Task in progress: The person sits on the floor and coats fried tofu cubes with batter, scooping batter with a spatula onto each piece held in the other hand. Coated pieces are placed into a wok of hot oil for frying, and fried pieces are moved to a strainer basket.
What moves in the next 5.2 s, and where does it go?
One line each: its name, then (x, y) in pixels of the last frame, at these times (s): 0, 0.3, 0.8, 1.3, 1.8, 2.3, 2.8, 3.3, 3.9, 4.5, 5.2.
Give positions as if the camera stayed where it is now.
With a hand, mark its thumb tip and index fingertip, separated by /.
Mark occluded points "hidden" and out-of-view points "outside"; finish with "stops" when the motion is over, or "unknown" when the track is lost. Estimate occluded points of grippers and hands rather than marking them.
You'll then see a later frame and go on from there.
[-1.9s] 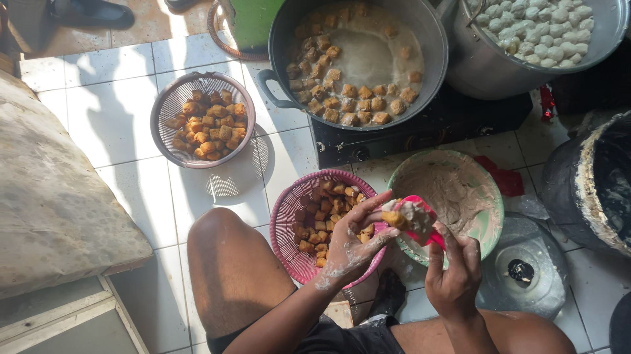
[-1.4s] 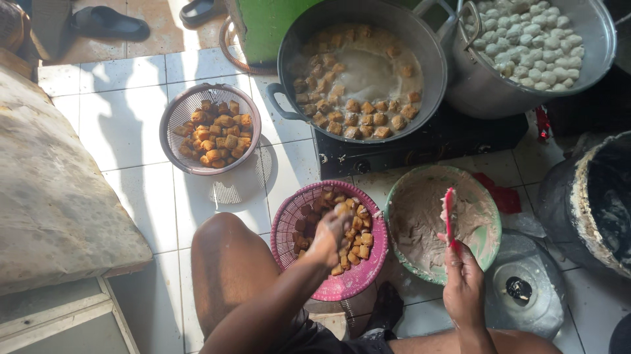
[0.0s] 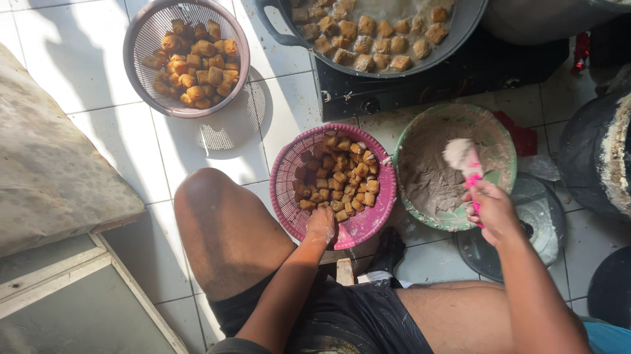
pink spatula: (471, 175) (478, 196) (463, 188) (460, 189) (432, 189) (429, 192) (478, 184) (459, 162) (424, 156) (478, 184) (464, 184)
fried tofu cube: hidden hidden (426, 201) (424, 207) (416, 160) (389, 167) (343, 19) hidden hidden hidden hidden
fried tofu cube: hidden hidden hidden hidden hidden hidden hidden hidden hidden (357, 179) (434, 204)
left hand: (333, 212)/(331, 205) (345, 206)/(335, 204) (436, 187)/(421, 200) (418, 211)/(420, 209) (403, 172)/(408, 167) (394, 173)/(390, 156) (314, 34)/(280, 5) (321, 198)/(316, 185) (308, 198)/(304, 186) (366, 178)/(364, 165) (418, 201)/(426, 201)
right hand: (469, 183)/(461, 182) (478, 207)/(471, 205) (427, 210)/(434, 202) (435, 211)/(430, 211) (438, 209)/(423, 195) (438, 210)/(444, 191) (477, 201)/(451, 197) (452, 173)/(452, 166) (424, 157)/(412, 153) (458, 196)/(453, 199) (437, 208)/(437, 200)

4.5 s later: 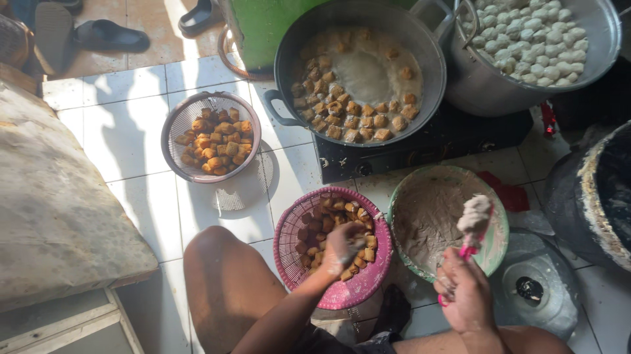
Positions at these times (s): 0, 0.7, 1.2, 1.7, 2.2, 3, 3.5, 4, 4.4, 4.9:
pink spatula: (470, 241) (456, 241) (422, 240) (432, 249) (403, 247) (478, 223) (456, 233) (439, 241) (450, 240) (483, 237)
fried tofu cube: (359, 239) (430, 260) (394, 216) (397, 228) hidden hidden hidden hidden hidden hidden
fried tofu cube: hidden hidden hidden hidden hidden hidden hidden hidden (409, 259) (452, 253)
left hand: (367, 237)/(365, 225) (414, 257)/(422, 257) (380, 220)/(385, 224) (401, 245)/(377, 194) (378, 233)/(355, 178) (328, 168)/(305, 147) (322, 269)/(319, 250) (335, 262)/(326, 250) (406, 269)/(411, 256) (436, 271)/(434, 260)
right hand: (453, 252)/(449, 256) (434, 265)/(434, 257) (429, 263)/(410, 255) (439, 262)/(446, 247) (417, 266)/(415, 253) (474, 233)/(454, 227) (423, 268)/(424, 263) (438, 257)/(432, 251) (430, 260)/(432, 257) (456, 254)/(449, 253)

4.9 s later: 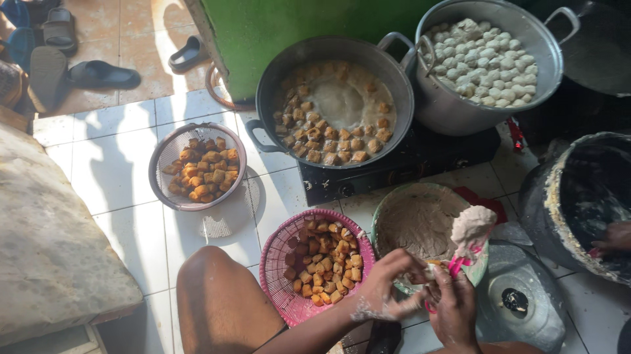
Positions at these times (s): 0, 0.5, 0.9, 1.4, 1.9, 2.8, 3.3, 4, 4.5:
pink spatula: (462, 251) (436, 248) (430, 250) (461, 242) (476, 244) (408, 278) (432, 250) (442, 264) (458, 262)
fried tofu cube: (434, 268) (396, 228) (410, 225) (344, 221) hidden hidden hidden hidden hidden
fried tofu cube: hidden hidden hidden hidden hidden hidden hidden (414, 268) (428, 276)
left hand: (419, 287)/(416, 276) (386, 225)/(385, 233) (393, 240)/(398, 207) (352, 216)/(349, 210) (321, 208)/(296, 182) (315, 284)/(312, 281) (357, 278)/(342, 271) (422, 260)/(411, 268) (421, 270)/(421, 269)
right hand: (439, 269)/(433, 269) (430, 266)/(410, 272) (436, 263)/(435, 250) (461, 255)/(445, 250) (480, 258)/(462, 250) (405, 283)/(404, 279) (427, 261)/(424, 252) (427, 275)/(426, 272) (439, 273)/(434, 276)

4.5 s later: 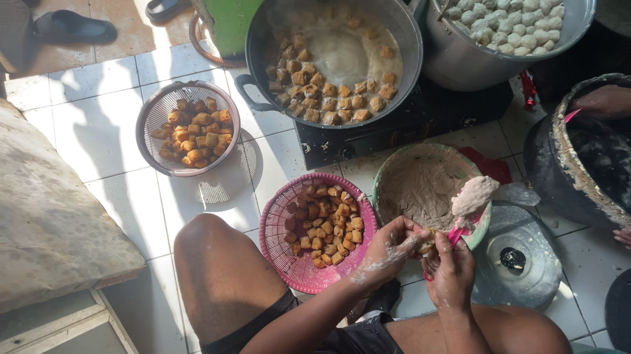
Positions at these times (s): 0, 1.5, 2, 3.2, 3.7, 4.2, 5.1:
pink spatula: (461, 224) (403, 225) (447, 214) (475, 232) (454, 223) (432, 220) (411, 229)
fried tofu cube: (430, 239) (373, 205) (326, 145) hidden hidden hidden hidden
fried tofu cube: hidden hidden hidden hidden hidden (400, 236) (379, 213)
left hand: (423, 232)/(422, 232) (371, 218)/(371, 193) (324, 154)/(322, 151) (316, 211)/(298, 213) (322, 209)/(318, 205) (394, 255)/(394, 247) (380, 210)/(382, 209)
right hand: (441, 235)/(436, 239) (412, 242)/(401, 229) (450, 229)/(428, 228) (471, 243)/(462, 237) (447, 238)/(439, 240) (404, 245)/(415, 237) (416, 241)/(397, 248)

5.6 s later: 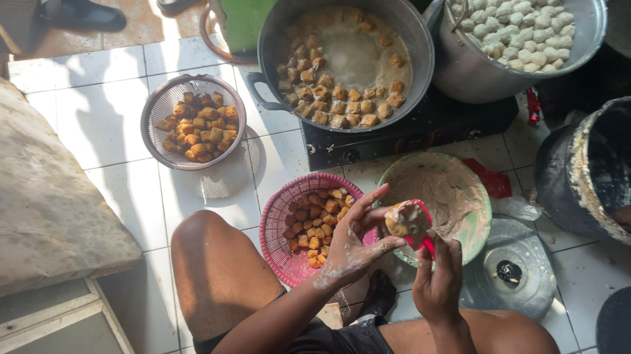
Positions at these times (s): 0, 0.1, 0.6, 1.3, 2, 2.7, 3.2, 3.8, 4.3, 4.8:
pink spatula: (421, 234) (417, 235) (447, 215) (412, 240) (407, 211) (447, 223) (406, 226) (420, 225) (443, 216) (475, 210)
fried tofu cube: (398, 222) (383, 215) (329, 122) hidden hidden hidden hidden hidden hidden hidden
fried tofu cube: hidden hidden hidden hidden hidden (409, 236) (381, 199) (386, 206) (340, 154) hidden
left hand: (403, 245)/(387, 188) (396, 233)/(380, 193) (339, 131)/(304, 97) (319, 256)/(315, 235) (336, 234)/(324, 226) (400, 240)/(395, 245) (379, 204)/(381, 201) (393, 225)/(387, 198) (342, 157)/(337, 160) (331, 204)/(312, 191)
right hand: (424, 248)/(428, 230) (422, 248)/(427, 232) (442, 238)/(431, 226) (413, 244)/(412, 239) (406, 216)/(402, 209) (417, 242)/(421, 235) (412, 237)/(402, 254) (426, 240)/(430, 220) (441, 238)/(436, 224) (463, 224)/(462, 210)

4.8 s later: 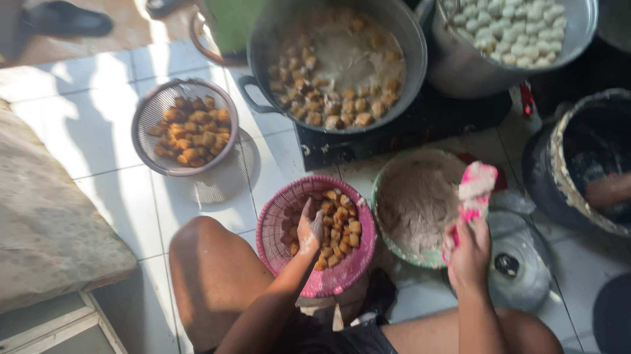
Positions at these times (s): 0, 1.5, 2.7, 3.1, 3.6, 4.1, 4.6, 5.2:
pink spatula: (471, 206) (444, 232) (436, 226) (442, 231) (436, 231) (419, 224) (420, 233) (466, 218)
fried tofu cube: hidden hidden (408, 234) (407, 236) (395, 236) (398, 202) (376, 207) (318, 106)
left hand: (327, 205)/(307, 192) (315, 256)/(306, 240) (404, 231)/(411, 222) (411, 235)/(411, 231) (401, 234)/(398, 236) (395, 225)/(396, 191) (384, 218)/(378, 197) (318, 118)/(283, 116)
right hand: (459, 221)/(458, 207) (443, 238)/(437, 242) (409, 241)/(412, 235) (414, 244)/(418, 243) (420, 242)/(417, 245) (425, 239)/(422, 225) (429, 247)/(433, 230) (464, 231)/(444, 223)

